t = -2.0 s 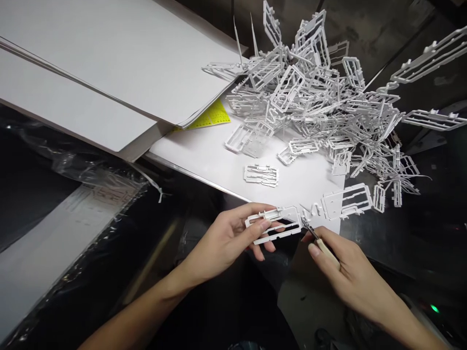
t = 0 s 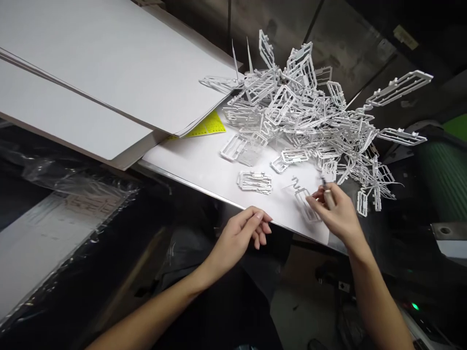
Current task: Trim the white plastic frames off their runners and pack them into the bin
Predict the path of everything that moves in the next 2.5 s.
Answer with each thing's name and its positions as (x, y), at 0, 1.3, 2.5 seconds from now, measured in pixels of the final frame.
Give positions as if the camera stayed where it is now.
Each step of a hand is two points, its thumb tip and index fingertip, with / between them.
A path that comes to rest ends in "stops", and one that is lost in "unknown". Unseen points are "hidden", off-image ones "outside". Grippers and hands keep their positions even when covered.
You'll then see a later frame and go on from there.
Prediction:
cutting pliers with cream handles: (328, 195) (318, 244) (327, 231)
white plastic frame: (306, 204) (278, 219) (277, 219)
white zigzag plastic runner: (295, 183) (315, 212) (313, 209)
left hand: (266, 210)/(270, 223) (268, 220)/(263, 233) (270, 223)/(269, 225)
right hand: (309, 198)/(319, 197) (314, 246)/(306, 254) (322, 232)/(320, 244)

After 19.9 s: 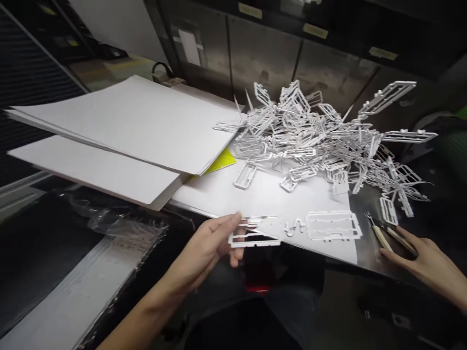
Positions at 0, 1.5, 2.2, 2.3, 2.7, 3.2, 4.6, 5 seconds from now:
cutting pliers with cream handles: hidden (307, 266) (303, 262) (306, 264) (310, 269) (314, 260) (330, 255) (357, 235)
white plastic frame: (255, 231) (256, 221) (266, 250) (269, 253) (270, 255) (262, 250) (281, 236) (257, 212)
white plastic frame: (333, 226) (298, 192) (307, 210) (311, 216) (313, 221) (327, 215) (336, 220) (324, 197)
white zigzag plastic runner: (294, 227) (281, 206) (287, 228) (289, 233) (292, 237) (298, 229) (315, 226) (301, 194)
left hand: (247, 213)/(246, 239) (240, 235)/(249, 232) (253, 284)/(270, 284) (254, 286)/(271, 290) (255, 286)/(278, 288) (250, 252)/(247, 228) (282, 249)/(282, 222) (254, 224)/(248, 202)

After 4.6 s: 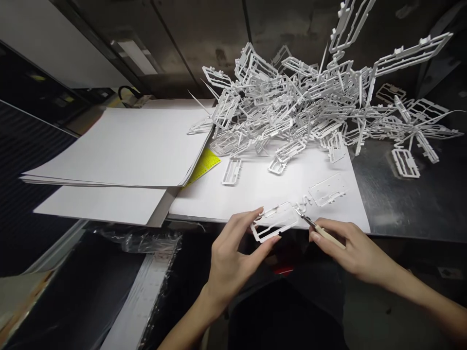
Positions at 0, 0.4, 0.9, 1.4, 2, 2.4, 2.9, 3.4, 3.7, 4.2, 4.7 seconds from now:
cutting pliers with cream handles: (323, 232) (350, 204) (278, 166) (346, 161) (347, 177) (316, 176) (324, 186) (331, 194) (297, 239) (301, 234) (303, 232)
white plastic frame: (276, 222) (250, 203) stops
white plastic frame: (328, 192) (309, 169) (322, 173) (263, 202) (247, 207) (258, 227) (266, 246) (228, 234) (227, 239) (233, 241) (240, 238)
white zigzag plastic runner: (304, 204) (283, 173) (292, 186) (289, 200) (265, 187) (273, 210) (276, 224) (237, 207) (231, 216) (234, 222) (241, 220)
left hand: (274, 235)/(265, 209) (243, 217)/(230, 197) (243, 243)/(239, 244) (259, 211)/(278, 220) (241, 219)/(252, 212) (242, 236)/(251, 220) (241, 234)/(284, 256) (239, 246)/(230, 214) (239, 247)/(221, 221) (245, 251)/(228, 222) (250, 247)/(238, 216)
right hand: (310, 230)/(320, 247) (324, 212)/(332, 211) (296, 171)/(282, 164) (301, 194)/(327, 178) (310, 187)/(326, 181) (288, 197)/(309, 186) (293, 207)/(316, 197) (313, 222)/(315, 206) (283, 251)/(287, 241) (288, 246)/(292, 236) (290, 241)/(298, 240)

